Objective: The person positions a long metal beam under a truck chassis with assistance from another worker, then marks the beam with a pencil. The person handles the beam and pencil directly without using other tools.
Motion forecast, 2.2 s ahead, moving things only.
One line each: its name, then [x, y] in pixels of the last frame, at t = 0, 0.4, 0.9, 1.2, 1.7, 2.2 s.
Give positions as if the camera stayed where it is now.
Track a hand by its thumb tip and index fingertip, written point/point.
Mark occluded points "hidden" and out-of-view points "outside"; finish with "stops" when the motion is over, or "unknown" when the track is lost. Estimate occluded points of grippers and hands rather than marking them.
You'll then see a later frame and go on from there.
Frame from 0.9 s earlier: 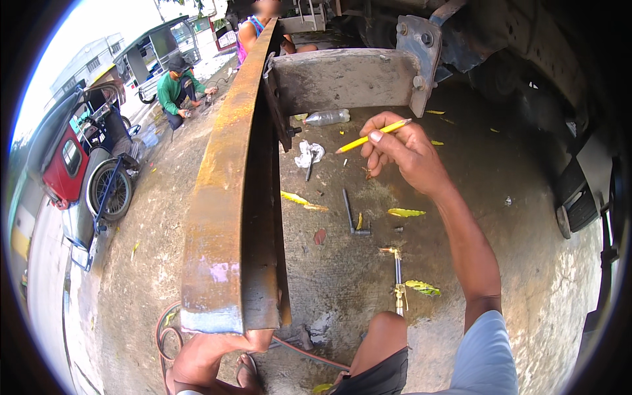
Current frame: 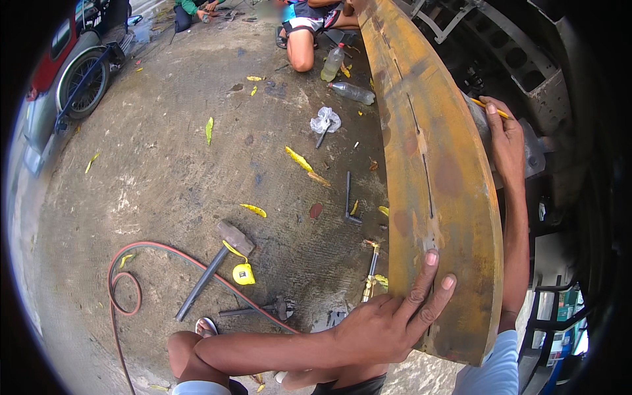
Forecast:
yellow pencil: [491, 108] [497, 106] [483, 121] [480, 122] [477, 142] [490, 153]
long rusty metal beam: [427, 138] [426, 124] [413, 85] [405, 77] [395, 81] [383, 132]
left hand: [412, 314]/[446, 274] [414, 340]/[439, 294] [432, 375]/[436, 301] [437, 353]/[427, 299] [450, 260]/[419, 268] [477, 220]/[425, 269]
right hand: [491, 104]/[482, 101] [493, 95]/[485, 105] [480, 109]/[473, 121] [475, 113]/[472, 125] [474, 135]/[472, 143] [488, 148]/[484, 157]

